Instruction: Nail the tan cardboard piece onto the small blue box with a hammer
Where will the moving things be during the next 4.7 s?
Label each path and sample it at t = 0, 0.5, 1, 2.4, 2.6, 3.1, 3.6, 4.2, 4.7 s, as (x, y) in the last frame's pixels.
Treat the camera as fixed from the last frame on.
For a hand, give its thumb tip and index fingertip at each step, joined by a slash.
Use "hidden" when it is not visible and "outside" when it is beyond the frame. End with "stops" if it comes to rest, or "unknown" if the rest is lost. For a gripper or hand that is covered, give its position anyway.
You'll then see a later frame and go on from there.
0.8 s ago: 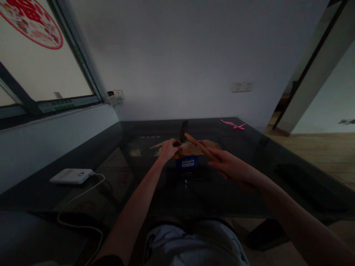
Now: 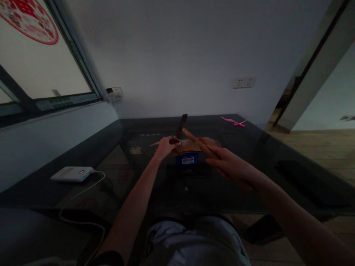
hammer with wooden handle: (202, 146) (200, 149) (201, 148) (206, 145) (205, 146) (205, 146) (209, 141) (216, 140) (216, 140)
left hand: (180, 144)/(179, 142) (179, 144)/(180, 142) (179, 144)/(180, 143) (181, 143)/(181, 143) (181, 143)/(182, 143) (181, 144)/(181, 143) (180, 140)/(180, 134) (195, 177)/(194, 175) (195, 177)/(195, 176)
right hand: (206, 162)/(199, 149) (203, 163)/(196, 152) (203, 163)/(196, 151) (211, 161)/(204, 147) (211, 164)/(202, 150) (210, 162)/(202, 150) (213, 158)/(208, 146) (216, 153)/(213, 144) (216, 154)/(213, 145)

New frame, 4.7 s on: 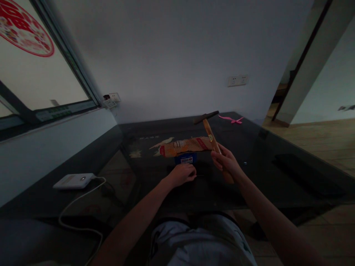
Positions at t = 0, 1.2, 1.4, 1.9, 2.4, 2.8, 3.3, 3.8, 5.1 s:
small metal nail: hidden (199, 177) (198, 175) hidden hidden hidden hidden hidden (178, 135)
left hand: (195, 176)/(194, 176) (196, 173)/(197, 172) (196, 170)/(198, 168) (194, 168)/(195, 166) (194, 167)/(195, 166) (194, 167)/(195, 167) (194, 171)/(195, 168) (192, 162)/(191, 161) (179, 133)/(178, 133)

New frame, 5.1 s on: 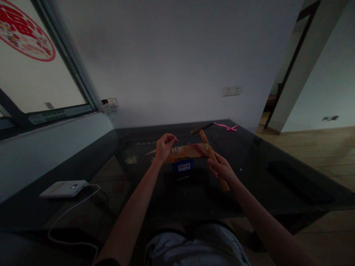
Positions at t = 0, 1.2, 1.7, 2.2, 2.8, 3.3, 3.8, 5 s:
hammer with wooden handle: (207, 147) (204, 143) (197, 148) (197, 148) (198, 149) (203, 145) (211, 147) (206, 150)
small metal nail: (176, 141) (180, 149) (179, 151) (179, 152) (179, 151) (179, 150) hidden hidden
left hand: (177, 139)/(176, 139) (180, 150)/(180, 149) (180, 151)/(179, 150) (180, 151)/(179, 150) (180, 151)/(179, 150) (180, 151)/(180, 150) (173, 151)/(176, 148) (183, 195)/(184, 190)
right hand: (208, 160)/(206, 153) (207, 158)/(203, 148) (207, 164)/(196, 151) (206, 165)/(197, 153) (207, 165)/(197, 153) (207, 157)/(202, 151) (210, 159)/(210, 157) (206, 161)/(205, 157)

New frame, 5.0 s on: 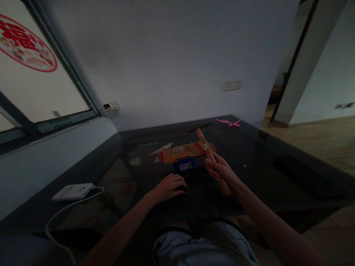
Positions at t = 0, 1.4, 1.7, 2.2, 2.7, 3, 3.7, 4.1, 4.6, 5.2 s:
hammer with wooden handle: (206, 148) (206, 149) (206, 150) (204, 150) (204, 150) (204, 145) (200, 144) (202, 144) (199, 145) (197, 147)
left hand: (185, 194)/(186, 189) (182, 145)/(181, 146) (182, 147)/(181, 147) (182, 147)/(181, 147) (182, 147)/(181, 147) (183, 148)/(182, 147) (183, 149)/(183, 148) (183, 150)/(183, 149) (180, 151)/(180, 148) (180, 149)/(180, 148)
right hand: (206, 160)/(206, 155) (205, 160)/(205, 156) (205, 161)/(204, 156) (204, 162)/(202, 155) (203, 162)/(202, 155) (204, 159)/(202, 152) (208, 160)/(200, 150) (210, 159)/(202, 150) (206, 159)/(198, 150) (205, 161)/(196, 150)

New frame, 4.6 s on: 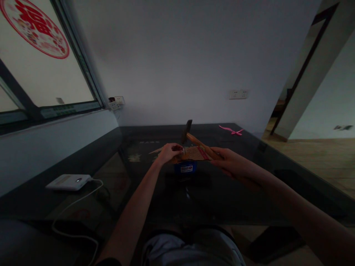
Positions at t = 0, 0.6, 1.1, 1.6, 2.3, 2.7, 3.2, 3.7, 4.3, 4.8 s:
hammer with wooden handle: (205, 149) (202, 150) (202, 150) (205, 149) (220, 148) (220, 150) stops
small metal nail: hidden hidden hidden hidden hidden (187, 179) (188, 180) (186, 162) (184, 141) (187, 149)
left hand: (183, 152)/(183, 150) (183, 150)/(182, 149) (183, 151)/(183, 150) (180, 152)/(179, 149) (188, 181)/(190, 178) (185, 180)/(184, 179) (185, 181)/(184, 180) (192, 181)/(192, 180) (184, 140)/(184, 139) (187, 148)/(186, 148)
right hand: (211, 163)/(203, 153) (209, 166)/(200, 154) (209, 166)/(201, 154) (209, 163)/(203, 154) (218, 161)/(216, 153) (218, 162)/(217, 155) stops

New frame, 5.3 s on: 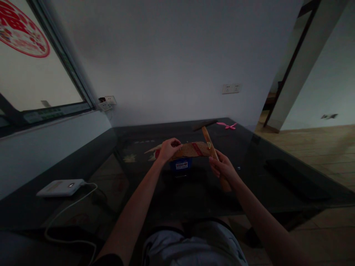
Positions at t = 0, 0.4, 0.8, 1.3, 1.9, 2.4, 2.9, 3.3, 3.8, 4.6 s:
hammer with wooden handle: (210, 146) (209, 143) (201, 143) (200, 146) (203, 145) (203, 146) (204, 147) (207, 148) (205, 151) (206, 151)
left hand: (182, 146)/(180, 145) (182, 146)/(180, 146) (182, 147)/(180, 146) (182, 147)/(181, 146) (182, 147)/(181, 146) (182, 147)/(181, 146) (182, 148)/(182, 146) (175, 148)/(174, 141) (182, 147)/(181, 146) (182, 146)/(182, 146)
right hand: (209, 158)/(208, 151) (209, 156)/(206, 147) (207, 159)/(200, 148) (209, 163)/(200, 152) (210, 162)/(202, 151) (209, 163)/(202, 153) (209, 162)/(204, 151) (211, 162)/(207, 152) (209, 167)/(206, 155) (210, 167)/(207, 156)

